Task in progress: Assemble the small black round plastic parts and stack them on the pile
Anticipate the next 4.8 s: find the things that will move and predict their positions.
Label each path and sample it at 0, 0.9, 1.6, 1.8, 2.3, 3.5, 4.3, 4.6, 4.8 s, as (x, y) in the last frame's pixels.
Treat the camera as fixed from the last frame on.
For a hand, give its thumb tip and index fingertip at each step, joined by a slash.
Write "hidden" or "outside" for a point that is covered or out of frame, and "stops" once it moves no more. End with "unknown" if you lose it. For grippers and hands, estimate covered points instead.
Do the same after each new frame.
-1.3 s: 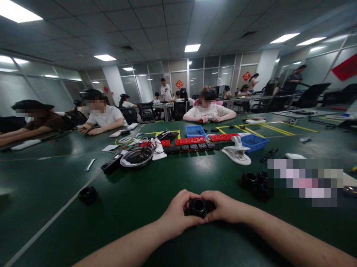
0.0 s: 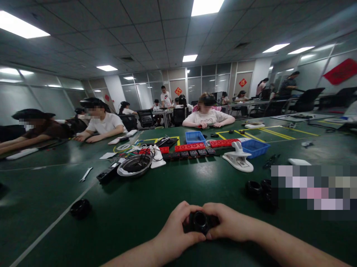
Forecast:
left hand: (203, 239)/(204, 214) (206, 242)/(203, 217) (203, 238)/(204, 214) (201, 239)/(203, 214) (203, 237)/(205, 213) (203, 238)/(205, 215) (207, 240)/(203, 217) (202, 229)/(197, 212) (201, 230)/(198, 211)
right hand: (210, 242)/(198, 224) (208, 243)/(203, 223) (210, 245)/(200, 225) (211, 244)/(199, 224) (209, 243)/(198, 222) (212, 243)/(201, 227) (210, 246)/(206, 225) (197, 232)/(202, 217) (198, 243)/(197, 212)

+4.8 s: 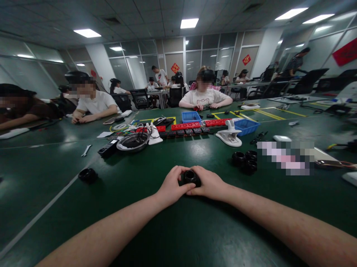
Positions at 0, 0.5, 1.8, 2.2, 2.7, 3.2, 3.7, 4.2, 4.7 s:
left hand: (192, 185)/(190, 173) (193, 188)/(194, 175) (194, 187)/(191, 174) (193, 187)/(193, 173) (194, 192)/(196, 175) (194, 191)/(196, 175) (195, 192)/(195, 177) (192, 185)/(190, 172) (192, 187)/(194, 173)
right hand: (189, 193)/(189, 175) (197, 190)/(191, 182) (192, 191)/(195, 180) (192, 195)/(189, 177) (200, 194)/(193, 185) (199, 193)/(192, 185) (198, 194)/(194, 184) (188, 188)/(194, 177) (197, 193)/(190, 180)

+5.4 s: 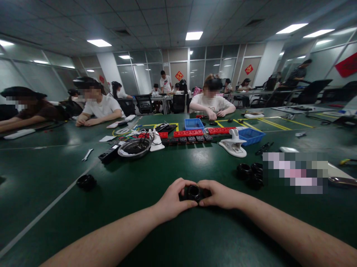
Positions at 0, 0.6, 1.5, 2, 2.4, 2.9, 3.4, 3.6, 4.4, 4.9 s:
right hand: (201, 206)/(197, 197) (193, 204)/(198, 192) (198, 202)/(193, 191) (199, 202)/(193, 193) (199, 202)/(193, 192) (198, 205)/(197, 192) (195, 210)/(192, 191) (200, 206)/(193, 194) (202, 207)/(196, 197) (193, 200)/(197, 191)

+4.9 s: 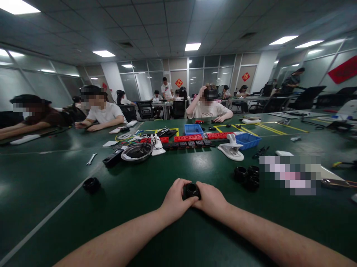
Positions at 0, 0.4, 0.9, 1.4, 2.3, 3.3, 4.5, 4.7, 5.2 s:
right hand: (193, 200)/(197, 193) (199, 207)/(194, 195) (201, 206)/(195, 196) (201, 205)/(196, 196) (191, 201)/(196, 193) (201, 205)/(195, 196) stops

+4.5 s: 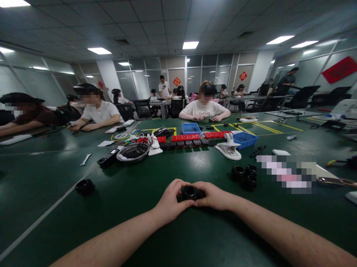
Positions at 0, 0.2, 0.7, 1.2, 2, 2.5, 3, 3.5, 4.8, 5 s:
black threaded plastic fitting body: (190, 192) (189, 192) (189, 192) (190, 192) (188, 194) (188, 193) (183, 193) (107, 206) (93, 188) (94, 188)
black plastic ring nut: (191, 192) (190, 192) (190, 191) (190, 192) (189, 191) (190, 188) (197, 184) (197, 189) stops
left hand: (193, 202)/(193, 189) (192, 202)/(192, 187) (191, 202)/(192, 186) (192, 203)/(192, 188) (194, 206)/(191, 184) (191, 202)/(188, 191) (190, 202)/(185, 191) (117, 207)/(113, 199) (100, 192)/(100, 178) (110, 188)/(107, 171)
right hand: (195, 205)/(187, 193) (195, 204)/(191, 197) (196, 204)/(191, 197) (196, 206)/(192, 196) (194, 207)/(197, 193) (189, 198)/(185, 184) (196, 191)/(196, 183) (195, 195)/(191, 181) stops

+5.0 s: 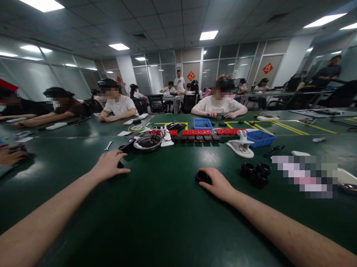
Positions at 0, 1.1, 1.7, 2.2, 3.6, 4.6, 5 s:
black plastic ring nut: (204, 177) (153, 171) (107, 159) (114, 163) (120, 163) stops
black plastic fitting with nut: (248, 170) (248, 170) (248, 170) (248, 170) (248, 170) (203, 183) (202, 181)
left hand: (129, 169)/(127, 155) (157, 176)/(158, 168) (114, 162)/(112, 152) (119, 166)/(115, 158) (220, 214)/(223, 191) (204, 192)/(204, 172) (203, 190)/(204, 176)
right hand: (201, 183)/(199, 171) (204, 174)/(201, 164) (202, 176)/(200, 165) (202, 177)/(200, 165) (244, 163)/(240, 151) (210, 192)/(201, 172) (207, 192)/(201, 183)

